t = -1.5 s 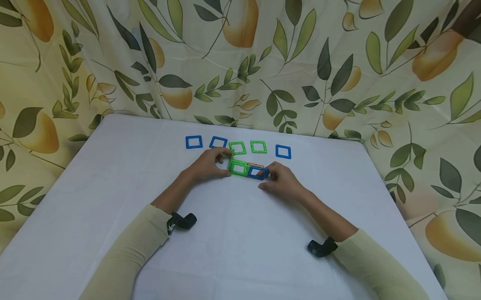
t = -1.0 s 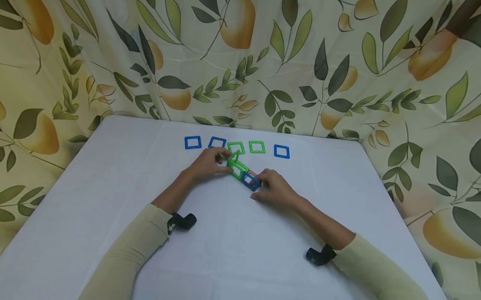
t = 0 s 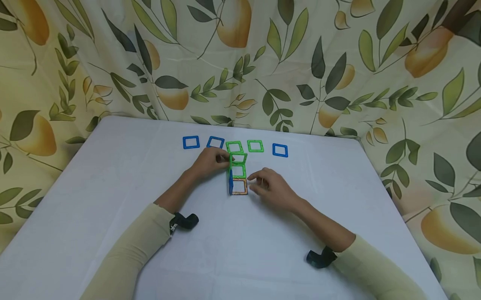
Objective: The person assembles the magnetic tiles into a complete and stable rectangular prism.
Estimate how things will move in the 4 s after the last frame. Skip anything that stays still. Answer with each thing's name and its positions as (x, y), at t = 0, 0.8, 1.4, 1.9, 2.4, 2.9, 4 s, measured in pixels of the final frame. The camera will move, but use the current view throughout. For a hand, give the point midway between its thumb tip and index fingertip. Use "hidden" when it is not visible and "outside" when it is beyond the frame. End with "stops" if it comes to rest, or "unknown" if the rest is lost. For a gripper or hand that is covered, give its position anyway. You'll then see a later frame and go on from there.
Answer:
right hand: (257, 184) (292, 154) (296, 148) (295, 151) (297, 152) (297, 156) (290, 161)

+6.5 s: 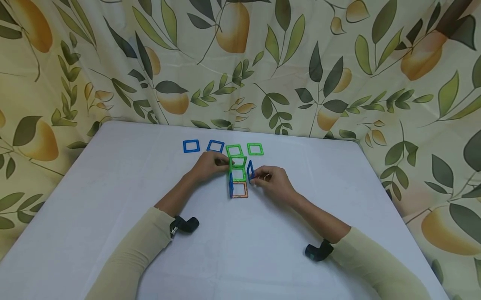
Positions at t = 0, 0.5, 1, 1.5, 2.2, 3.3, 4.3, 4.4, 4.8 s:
right hand: (260, 180) (257, 180) (256, 179) (255, 179) (254, 178) (255, 179) (268, 162) (268, 160) (268, 155)

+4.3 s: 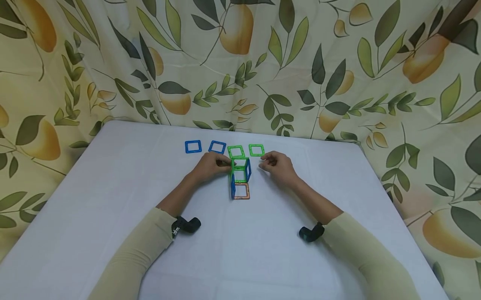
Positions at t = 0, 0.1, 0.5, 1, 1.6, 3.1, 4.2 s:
right hand: (270, 163) (270, 161) (270, 156) (271, 154) (271, 149) (274, 154) (278, 158)

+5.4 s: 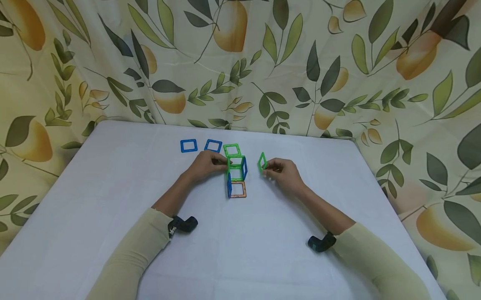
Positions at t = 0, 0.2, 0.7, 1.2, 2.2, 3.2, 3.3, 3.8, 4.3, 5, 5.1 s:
blue square magnetic tile: (244, 168) (244, 168) (244, 168) (244, 168) (244, 168) (244, 168) (244, 168) (244, 168) (249, 169) (253, 171) (254, 173)
green square magnetic tile: (262, 163) (262, 165) (260, 170) (257, 176) (251, 186) (246, 185) stops
left hand: (238, 166) (238, 165) (238, 166) (238, 166) (238, 166) (237, 166) (237, 166) (238, 165) (243, 163) (219, 146) (212, 143)
right hand: (272, 170) (271, 173) (270, 179) (267, 184) (260, 196) (256, 195) (256, 194) (260, 191) (265, 175) stops

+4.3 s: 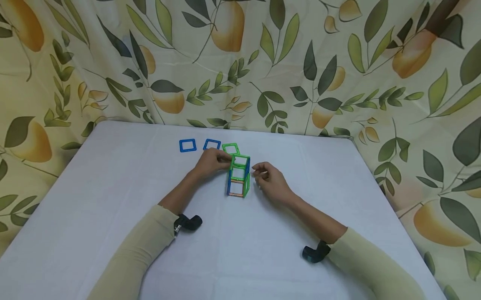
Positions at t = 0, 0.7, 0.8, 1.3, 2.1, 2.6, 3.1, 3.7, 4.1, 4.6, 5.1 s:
multicolored magnetic tile structure: (238, 177) (240, 177) (240, 178) (242, 181) (241, 184) (243, 180) (243, 176) (243, 172) (243, 170) (242, 168) (241, 166)
blue square magnetic tile: (247, 167) (251, 170) (252, 172) (255, 183) (252, 190) (252, 187) (251, 183) (252, 178) (251, 177) (250, 174) (249, 173)
green square magnetic tile: (247, 185) (246, 186) (245, 188) (237, 192) (232, 192) (232, 187) (232, 182) (232, 178) (232, 175) (231, 173) (230, 171)
blue square magnetic tile: (188, 145) (188, 145) (188, 145) (187, 146) (186, 146) (194, 149) (203, 154) (214, 161) stops
left hand: (242, 162) (218, 145) (211, 143) (200, 146) (199, 144) (204, 145) (213, 152) (223, 158) (225, 160) stops
right hand: (264, 174) (263, 169) (264, 170) (271, 184) (266, 183) (267, 182) (268, 178) (267, 174) (267, 172) (266, 170) (265, 169)

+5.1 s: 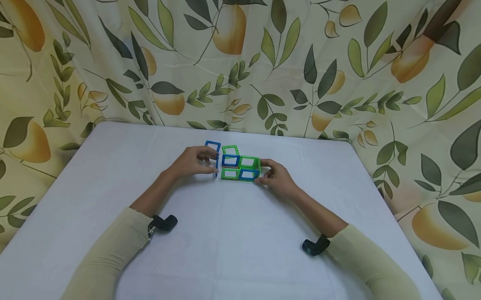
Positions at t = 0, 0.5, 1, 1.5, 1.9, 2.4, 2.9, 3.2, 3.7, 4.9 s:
left hand: (226, 163) (229, 163) (230, 164) (230, 164) (231, 164) (229, 165) (223, 156) (221, 150) (220, 146) (222, 144)

